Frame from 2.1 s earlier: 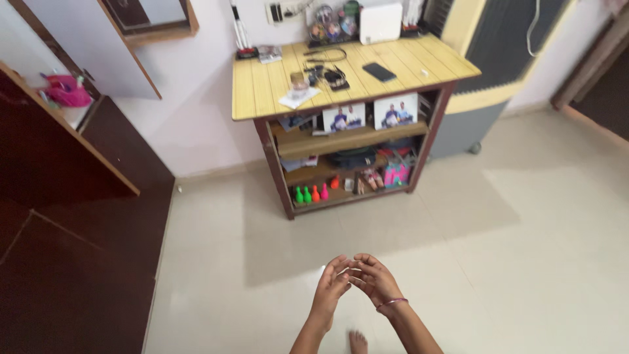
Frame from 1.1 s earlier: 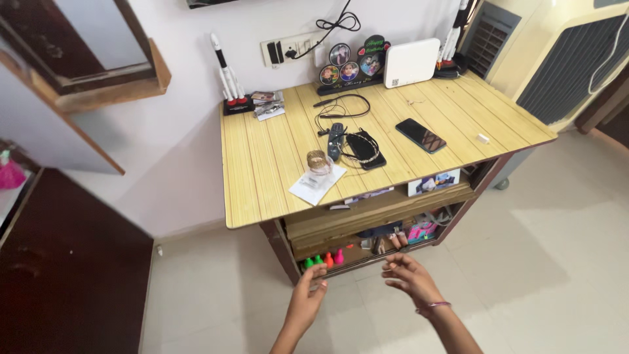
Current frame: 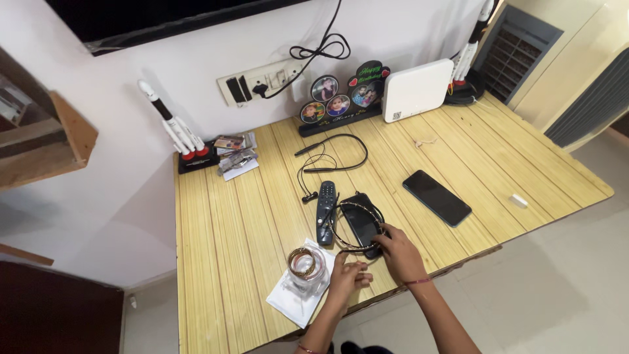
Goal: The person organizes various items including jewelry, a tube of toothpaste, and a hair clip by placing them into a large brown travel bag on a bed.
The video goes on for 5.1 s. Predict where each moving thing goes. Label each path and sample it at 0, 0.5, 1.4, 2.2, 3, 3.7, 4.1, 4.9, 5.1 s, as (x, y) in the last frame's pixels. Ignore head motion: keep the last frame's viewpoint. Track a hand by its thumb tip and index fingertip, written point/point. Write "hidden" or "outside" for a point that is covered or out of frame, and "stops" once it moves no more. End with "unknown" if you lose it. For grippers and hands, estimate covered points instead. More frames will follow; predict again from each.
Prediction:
beaded headbands: (356, 228) (361, 229) outside hidden hidden hidden hidden hidden hidden
left hand: (357, 265)/(349, 253) (373, 250)/(376, 245) outside unknown
right hand: (380, 247)/(374, 239) (392, 257)/(385, 245) outside unknown

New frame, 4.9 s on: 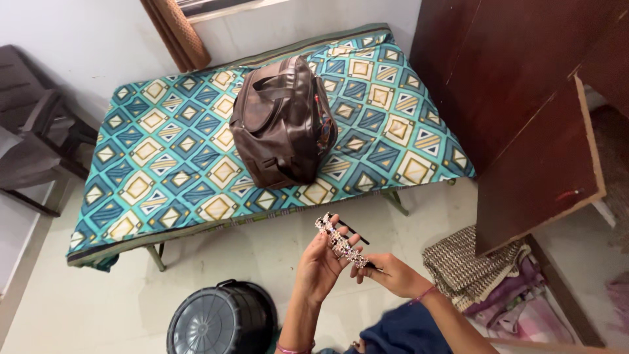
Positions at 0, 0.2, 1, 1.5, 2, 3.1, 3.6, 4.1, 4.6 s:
beaded headbands: (342, 243) (347, 207) (358, 131) (355, 129) (349, 142) (346, 134) (342, 124) (337, 133) (340, 131)
brown leather travel bag: (282, 122) (282, 122) (282, 122) (282, 122) (297, 140) (298, 134) (297, 137) (298, 139) (298, 141)
left hand: (322, 232)/(335, 218) (333, 199)/(345, 189) (345, 139)/(349, 135) (343, 155)/(341, 151) (339, 147)/(338, 143) (334, 148)/(333, 138) (333, 149)/(332, 141) (341, 152)/(332, 138) (333, 148)/(330, 146)
right hand: (361, 273)/(358, 274) (364, 237)/(360, 234) (383, 136)/(376, 139) (363, 128)/(361, 130) (352, 133)/(352, 136) (342, 119)/(341, 122) (340, 111)/(339, 113) (335, 126)/(336, 125) (337, 119)/(339, 119)

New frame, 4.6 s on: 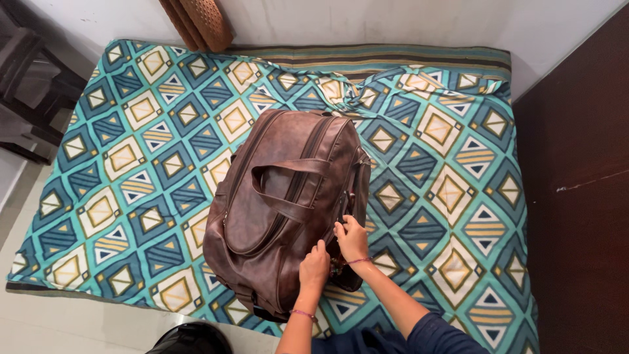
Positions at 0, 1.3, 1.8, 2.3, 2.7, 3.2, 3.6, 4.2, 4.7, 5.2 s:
beaded headbands: (337, 241) (344, 220) (334, 236) (336, 256) (341, 247) (341, 247) (338, 252) (336, 261) (350, 272) (351, 266)
brown leather travel bag: (286, 211) (286, 206) (283, 207) (284, 208) (285, 206) (279, 202) (281, 197) stops
left hand: (324, 250)/(321, 249) (321, 248)/(316, 250) (317, 249)/(313, 249) (317, 249)/(312, 250) (320, 248)/(315, 249) (328, 259)/(322, 251) (332, 286)/(322, 265) (330, 288)/(330, 284) (334, 259)/(333, 256) (332, 235)/(331, 237)
right hand: (337, 223)/(342, 219) (350, 182)/(349, 185) (333, 241)/(341, 220) (347, 264)/(340, 249) (345, 248)/(341, 238) (353, 243)/(357, 231) (346, 240)/(350, 233) (339, 248)/(344, 248) (353, 258)/(346, 242) (368, 263)/(364, 263)

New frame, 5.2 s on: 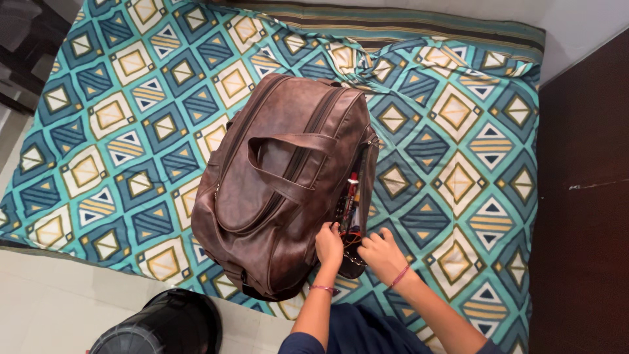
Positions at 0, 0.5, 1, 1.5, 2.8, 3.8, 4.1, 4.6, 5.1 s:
beaded headbands: (352, 256) (348, 262) (347, 266) (336, 258) hidden hidden hidden hidden hidden
left hand: (333, 223)/(332, 224) (334, 237)/(331, 223) (334, 243)/(326, 227) (316, 246)/(315, 231) (320, 230)/(322, 225) (328, 234)/(326, 232) (320, 249)/(321, 240) (306, 295)/(305, 275) outside
right hand: (370, 255)/(366, 254) (369, 240)/(368, 231) (353, 283)/(371, 243) (347, 244)/(352, 253) (319, 234)/(322, 240) (328, 221)/(336, 202) (332, 236)/(341, 209) (363, 258)/(365, 238) (340, 289)/(332, 282)

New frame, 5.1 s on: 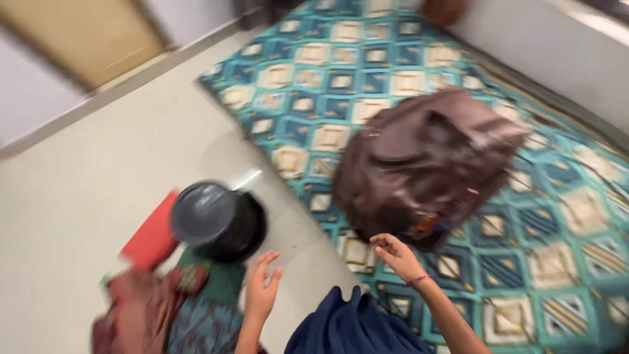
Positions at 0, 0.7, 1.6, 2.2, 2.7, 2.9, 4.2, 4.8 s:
left hand: (280, 269)/(276, 257) outside outside outside outside outside outside unknown
right hand: (379, 249)/(375, 242) outside/(227, 353) outside outside outside outside outside unknown

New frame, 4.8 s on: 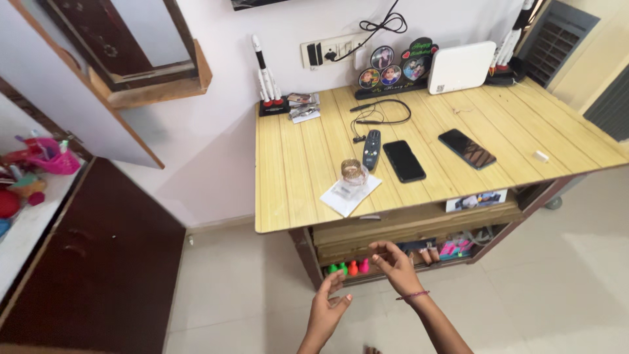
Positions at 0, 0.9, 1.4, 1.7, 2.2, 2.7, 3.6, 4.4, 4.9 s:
stack of gold bangles: (351, 169) (360, 174) (358, 180) (357, 178) (356, 181) (343, 185) (338, 196) (384, 278) outside
clear round plastic container: (354, 179) (354, 179) (354, 179) (354, 179) (354, 179) (354, 179) (367, 182) (395, 248) outside
left hand: (350, 298)/(340, 273) (351, 182)/(344, 161) (349, 179)/(347, 157) (345, 173)/(345, 153) (343, 167)/(345, 149) (334, 159)/(339, 155) (333, 170)/(336, 168) (373, 218)/(399, 233) outside
right hand: (374, 258)/(371, 249) (356, 171)/(358, 155) (349, 170)/(350, 164) (347, 169)/(350, 162) (347, 172)/(353, 163) (336, 171)/(343, 152) (345, 176)/(368, 154) (362, 241)/(402, 209) outside

